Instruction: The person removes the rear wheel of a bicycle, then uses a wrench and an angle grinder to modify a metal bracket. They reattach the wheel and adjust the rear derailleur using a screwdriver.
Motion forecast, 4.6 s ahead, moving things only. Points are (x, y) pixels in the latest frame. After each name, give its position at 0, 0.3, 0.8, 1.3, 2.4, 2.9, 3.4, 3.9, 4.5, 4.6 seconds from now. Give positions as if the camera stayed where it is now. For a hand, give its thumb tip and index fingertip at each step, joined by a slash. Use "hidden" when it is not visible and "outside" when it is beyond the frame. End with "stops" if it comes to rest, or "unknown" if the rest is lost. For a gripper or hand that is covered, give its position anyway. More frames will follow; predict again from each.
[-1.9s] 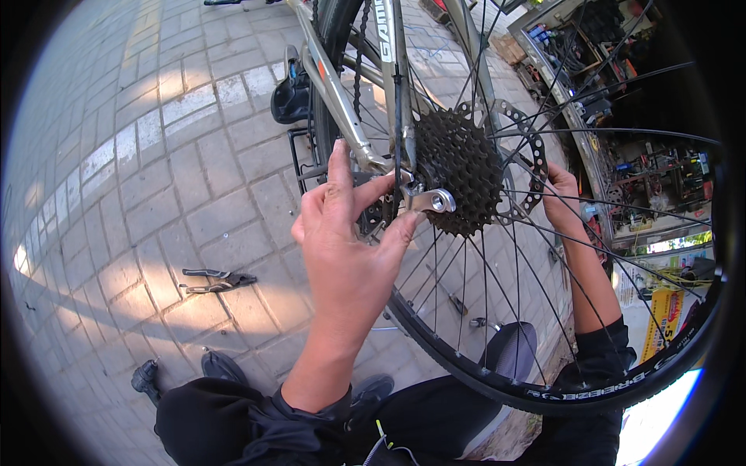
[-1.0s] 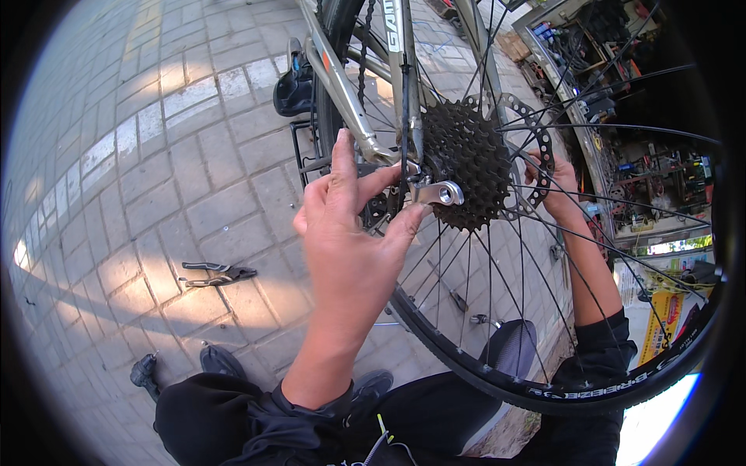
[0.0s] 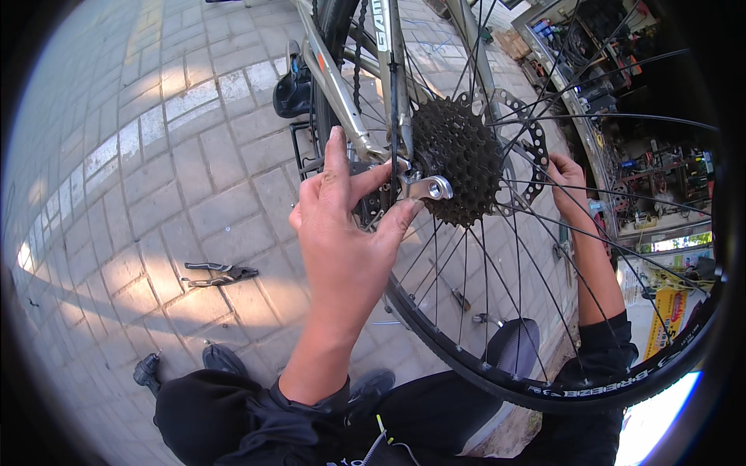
silver metal bracket (derailleur hanger): (425, 188) (428, 186) (429, 183) (432, 186) hidden hidden hidden (711, 204) (682, 233) (679, 234)
left hand: (415, 209)/(335, 130) (410, 207)/(337, 128) (413, 202)/(344, 124) (421, 205)/(357, 127) unknown

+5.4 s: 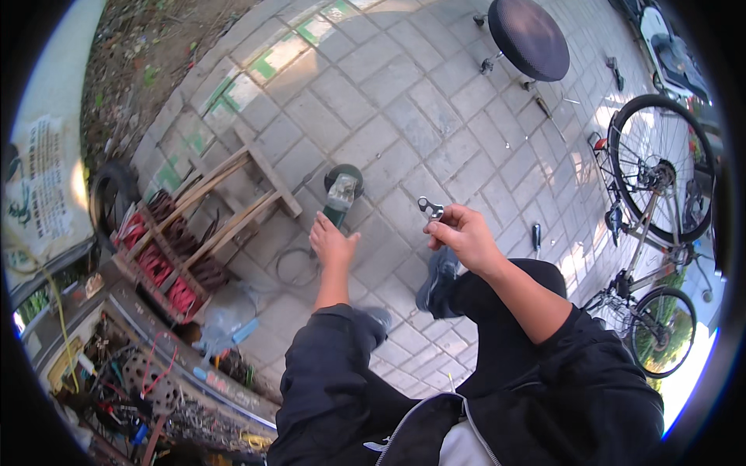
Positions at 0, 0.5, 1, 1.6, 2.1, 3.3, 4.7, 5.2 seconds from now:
silver metal bracket (derailleur hanger): (430, 209) (445, 176) (441, 253) (478, 229) (414, 172) hidden (389, 185) (391, 184)
green angle grinder: (339, 198) (331, 192) (357, 201) (346, 218) (375, 225) (423, 141) (466, 128) (493, 126)
left hand: (356, 236)/(316, 215) (318, 178)/(322, 172) (300, 179)/(343, 160) (296, 200)/(338, 179) (336, 212)/(371, 181) (396, 219)/(394, 184) (434, 200)/(404, 182) (383, 175)/(385, 161)
right hand: (430, 226)/(431, 227) (442, 198)/(437, 189) (444, 267)/(444, 250) (471, 248)/(461, 235) (413, 189)/(418, 183) (404, 198)/(405, 138) (452, 128)/(472, 111) (501, 108)/(481, 103)

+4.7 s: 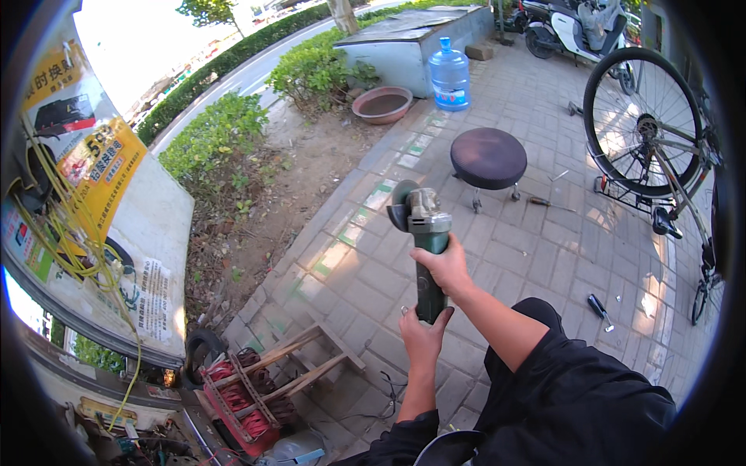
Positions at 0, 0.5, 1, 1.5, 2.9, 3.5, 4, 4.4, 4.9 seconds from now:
silver metal bracket (derailleur hanger): (406, 311) (409, 312) (387, 311) (366, 310) (337, 301) (338, 329) stops
green angle grinder: (429, 247) (447, 236) (431, 247) (451, 245) (420, 283) (415, 314) (409, 315) stops
left hand: (442, 310)/(418, 307) (399, 306)/(401, 298) (443, 298)/(433, 297) (372, 315)/(346, 294) (328, 303)/(330, 301) (325, 331)/(331, 333) stops
right hand: (414, 250)/(431, 236) (443, 222)/(439, 228) (419, 245)/(425, 242) (440, 234)/(446, 239) (421, 300)/(417, 281) (424, 332)/(411, 311) (418, 335)/(404, 314) stops

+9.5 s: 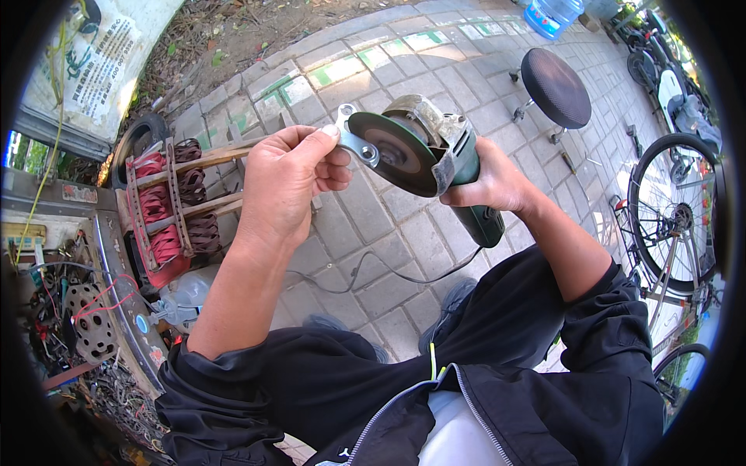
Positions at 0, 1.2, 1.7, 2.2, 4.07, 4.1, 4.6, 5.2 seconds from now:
silver metal bracket (derailleur hanger): (352, 137) (351, 135) (350, 136) (351, 137) (349, 140) (349, 139) (349, 139) (307, 114)
green angle grinder: (444, 161) hidden (443, 158) (443, 159) (442, 159) (442, 159) (441, 159) (461, 144)
left hand: (329, 130)/(335, 137) (328, 130)/(334, 138) (328, 131)/(333, 138) (328, 131)/(333, 138) (326, 130)/(332, 138) (327, 129)/(333, 138) (325, 129)/(330, 136) (282, 119)/(295, 110)

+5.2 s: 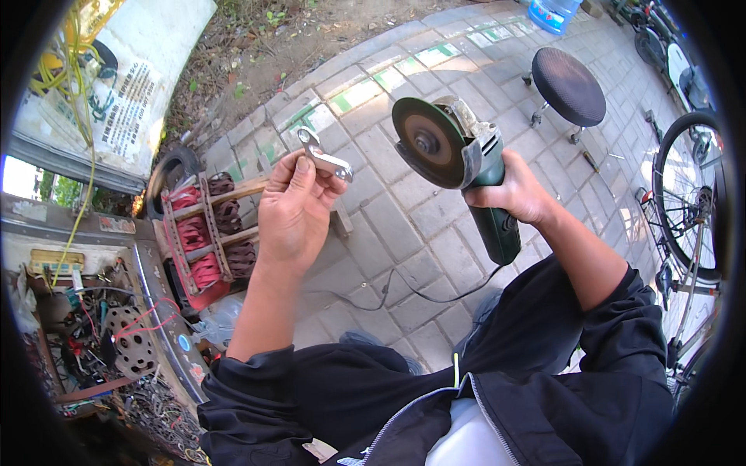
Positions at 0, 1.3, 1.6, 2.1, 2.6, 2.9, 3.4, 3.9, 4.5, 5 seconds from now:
silver metal bracket (derailleur hanger): (323, 157) (356, 162) (359, 164) (363, 165) (365, 168) stops
green angle grinder: (470, 165) (463, 179) (458, 182) (457, 179) stops
left hand: (301, 163)/(311, 155) (327, 163)/(343, 166) (332, 164)/(346, 168) (340, 164)/(352, 168) stops
right hand: (470, 198)/(465, 171) (467, 213)/(453, 170) (462, 216)/(448, 173) stops

